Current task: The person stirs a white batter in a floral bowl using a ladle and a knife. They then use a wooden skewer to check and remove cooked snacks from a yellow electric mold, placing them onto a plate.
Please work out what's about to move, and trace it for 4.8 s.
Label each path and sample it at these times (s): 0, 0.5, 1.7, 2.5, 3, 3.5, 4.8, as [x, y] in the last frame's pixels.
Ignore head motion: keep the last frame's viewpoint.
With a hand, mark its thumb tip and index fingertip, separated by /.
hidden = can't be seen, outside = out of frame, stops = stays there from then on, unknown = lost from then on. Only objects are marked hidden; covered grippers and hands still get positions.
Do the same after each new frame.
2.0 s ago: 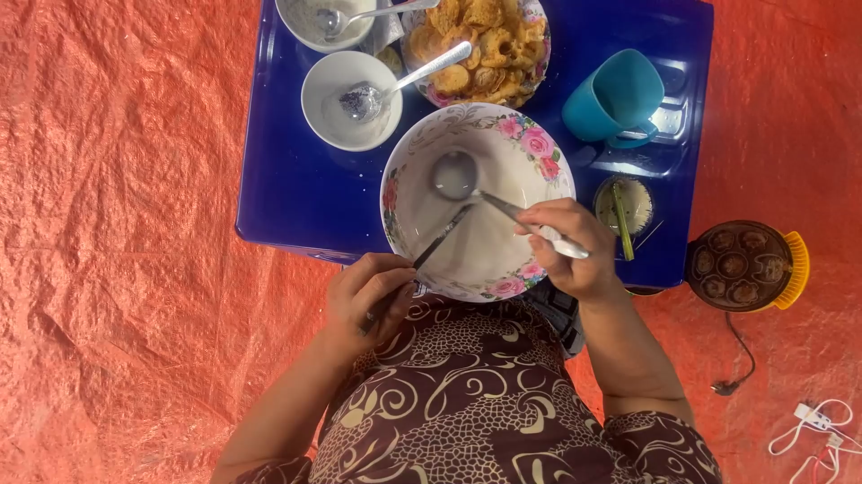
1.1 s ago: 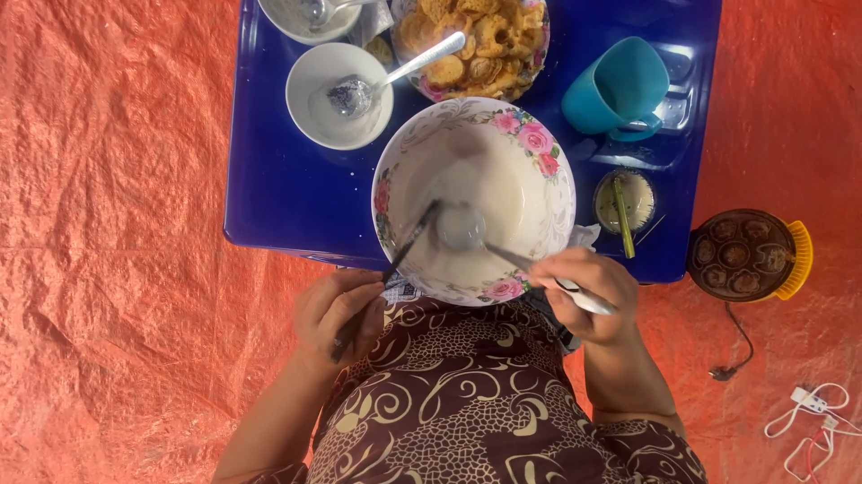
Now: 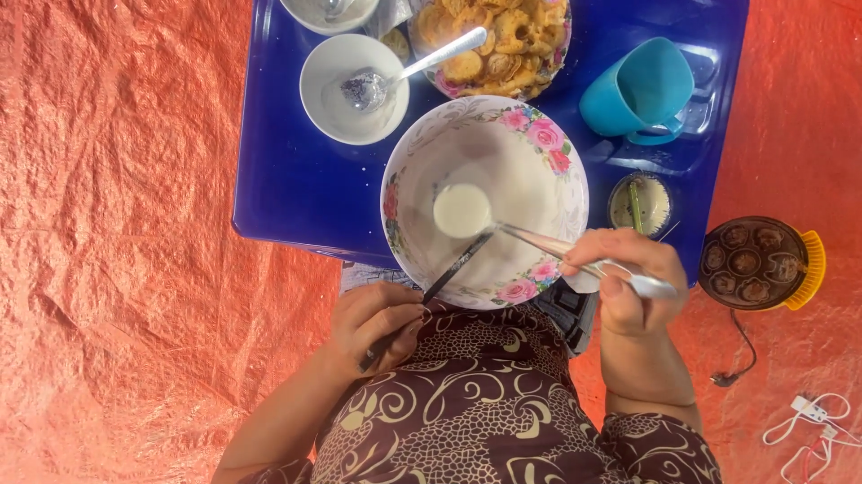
metal ladle: [536, 239] [600, 201] [493, 256] [502, 204] [494, 256] [561, 246] [545, 216]
black chopsticks: [431, 294] [425, 282] [399, 264] [387, 260] [393, 256] [409, 265] [410, 277]
left hand: [416, 325]/[423, 314] [415, 314]/[416, 299] [391, 297]/[398, 288] [380, 292]/[387, 281] [390, 291]/[393, 281] [406, 294]/[409, 284] [404, 310]/[407, 297]
right hand: [606, 279]/[602, 244] [712, 424]/[758, 415] [536, 289]/[523, 267] [531, 239]/[522, 216] [542, 278]/[519, 259] [596, 263]/[591, 242] [568, 238]/[568, 215]

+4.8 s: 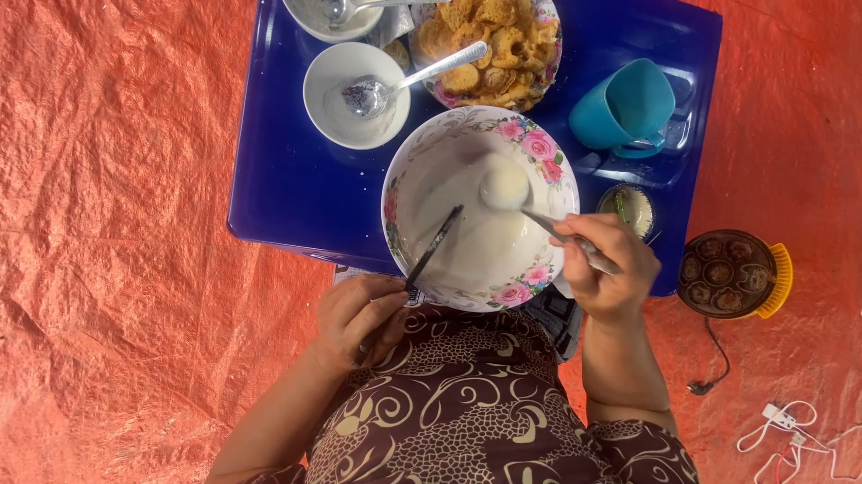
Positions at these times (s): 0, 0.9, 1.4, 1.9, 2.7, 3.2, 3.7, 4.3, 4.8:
metal ladle: [543, 222] [569, 212] [489, 231] [524, 281] [500, 269] [553, 255] [501, 208] [528, 265] [584, 212]
black chopsticks: [411, 280] [429, 285] [419, 293] [402, 259] [399, 270] [406, 274] [385, 258] [385, 266] [412, 282]
left hand: [404, 312]/[407, 299] [419, 313]/[419, 301] [412, 320]/[418, 309] [400, 287]/[406, 277] [394, 299]/[400, 285] [399, 304]/[404, 290] [376, 293]/[382, 281] [382, 294]/[385, 281] [401, 306]/[403, 297]
right hand: [565, 242]/[565, 221] [623, 395]/[633, 403] [535, 263]/[520, 246] [568, 310]/[558, 287] [545, 297]/[528, 274] [583, 284]/[579, 260] [533, 238]/[522, 218] [625, 272]/[598, 257] [750, 233]/[700, 220]

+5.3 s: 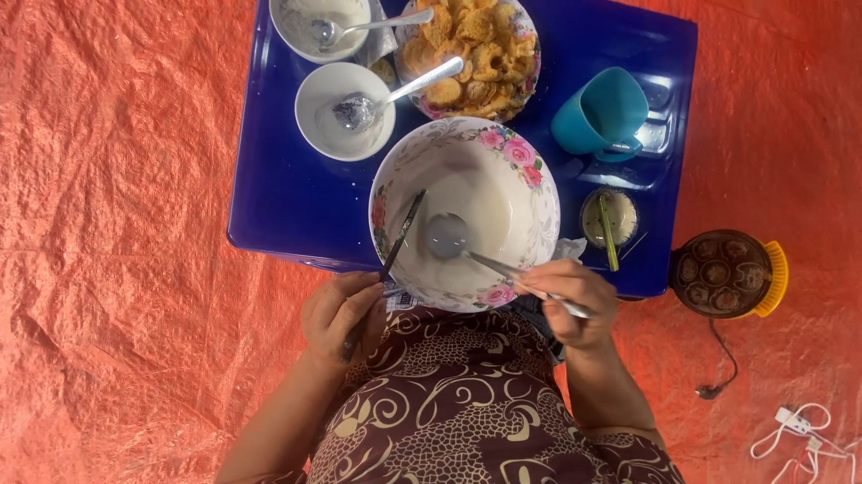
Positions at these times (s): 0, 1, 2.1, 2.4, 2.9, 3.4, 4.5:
metal ladle: [500, 268] [518, 220] [503, 239] [547, 225] [578, 237] [484, 223] [525, 287]
black chopsticks: [385, 270] [386, 278] [422, 299] [419, 296] [415, 289] [409, 283] [405, 272]
left hand: [383, 298]/[386, 288] [376, 303]/[383, 292] [408, 322]/[418, 315] [405, 316]/[415, 307] [404, 311]/[406, 303] [401, 307]/[405, 295] [402, 298]/[408, 288]
right hand: [542, 302]/[528, 287] [548, 254]/[540, 234] [575, 243]/[554, 218] [625, 298]/[617, 261] [648, 412]/[657, 417] [528, 248]/[511, 221] [570, 311]/[559, 287]

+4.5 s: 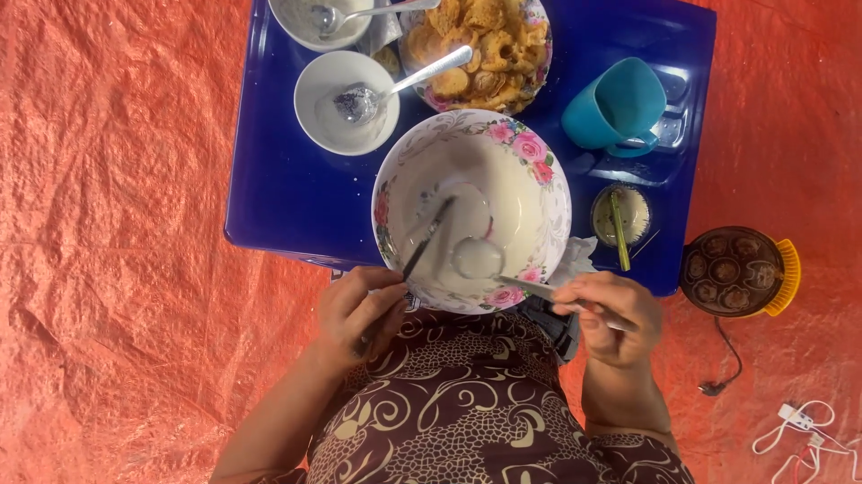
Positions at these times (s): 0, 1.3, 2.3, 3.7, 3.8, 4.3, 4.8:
metal ladle: [532, 288] [486, 214] [537, 233] [522, 276] [533, 262] [478, 232] [571, 213]
black chopsticks: [407, 272] [396, 279] [394, 288] [394, 286] [388, 278] [410, 303] [406, 280]
left hand: [403, 299]/[410, 288] [391, 304]/[398, 294] [382, 313]/[391, 302] [385, 306]/[391, 299] [384, 304]/[389, 296] [397, 323]/[407, 318] [389, 295]/[395, 291]
right hand: [579, 314]/[567, 289] [522, 259]/[510, 231] [592, 316]/[585, 295] [575, 295]/[565, 269] [583, 290]/[578, 263] [536, 270]/[513, 250] [636, 273]/[638, 247]

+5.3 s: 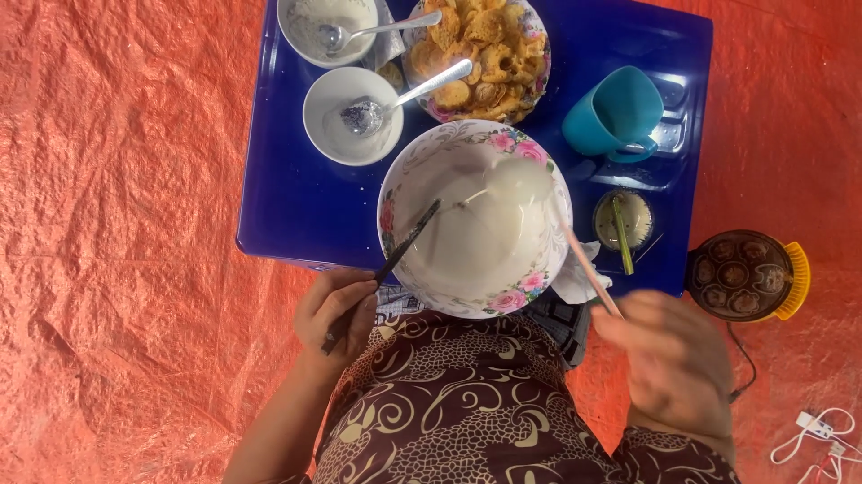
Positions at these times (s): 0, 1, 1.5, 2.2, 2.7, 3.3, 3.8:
metal ladle: [568, 234] [495, 281] [544, 240] [522, 215] [547, 238] [539, 287] [500, 221]
black chopsticks: [382, 273] [385, 270] [394, 273] [385, 275] [404, 276] [413, 258] [402, 282]
left hand: [371, 292]/[372, 286] [385, 303]/[385, 296] [386, 294]/[392, 290] [376, 300]/[382, 291] [413, 285]/[406, 285] [419, 266]/[408, 270] [403, 296]/[400, 293]
right hand: [630, 356]/[600, 313] [544, 319]/[525, 290] [574, 272]/[571, 260] [556, 247]/[548, 222] [578, 273]/[575, 246] [583, 313]/[574, 287] [542, 245]/[524, 229]

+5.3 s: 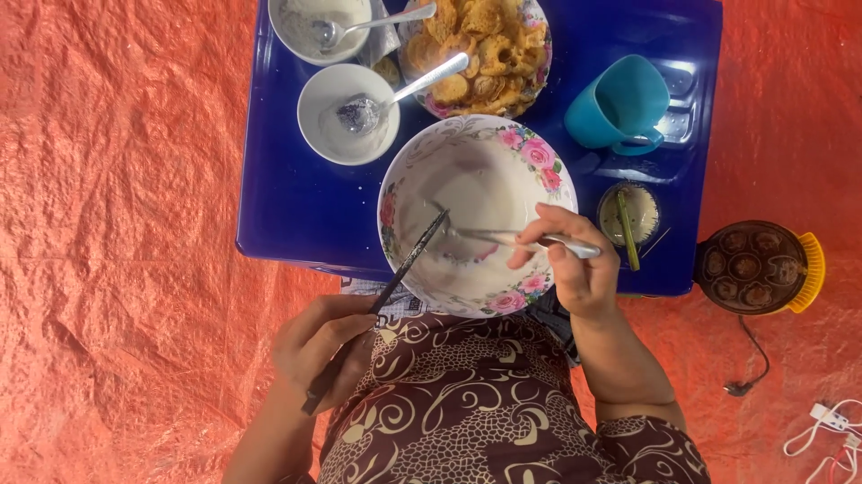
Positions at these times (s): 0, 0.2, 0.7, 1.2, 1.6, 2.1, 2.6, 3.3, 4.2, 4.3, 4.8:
metal ladle: [498, 237] [507, 210] [565, 227] [539, 219] [504, 245] [494, 249] [502, 277] [506, 294] [493, 265] [481, 237] [542, 279]
black chopsticks: [380, 304] [380, 306] [436, 298] [412, 281] [381, 262] [391, 263] [400, 290] [379, 292] [380, 314] [376, 298] [405, 315]
left hand: [364, 334]/[371, 323] [366, 327]/[371, 320] [432, 314]/[433, 310] [413, 298]/[415, 292] [374, 275]/[374, 275] [405, 261]/[387, 272] [428, 285]/[409, 285] [391, 277]/[391, 281] [386, 299]/[390, 307] [380, 284]/[384, 289] [424, 303]/[422, 307]
right hand: [553, 246]/[540, 212] [566, 246]/[562, 202] [640, 348]/[649, 323] [578, 248]/[581, 201] [543, 284]/[536, 241] [509, 289]/[511, 274] [535, 305]/[529, 282] [543, 327]/[534, 296] [523, 296]/[512, 264] [510, 274]/[499, 246] [580, 301]/[573, 268]

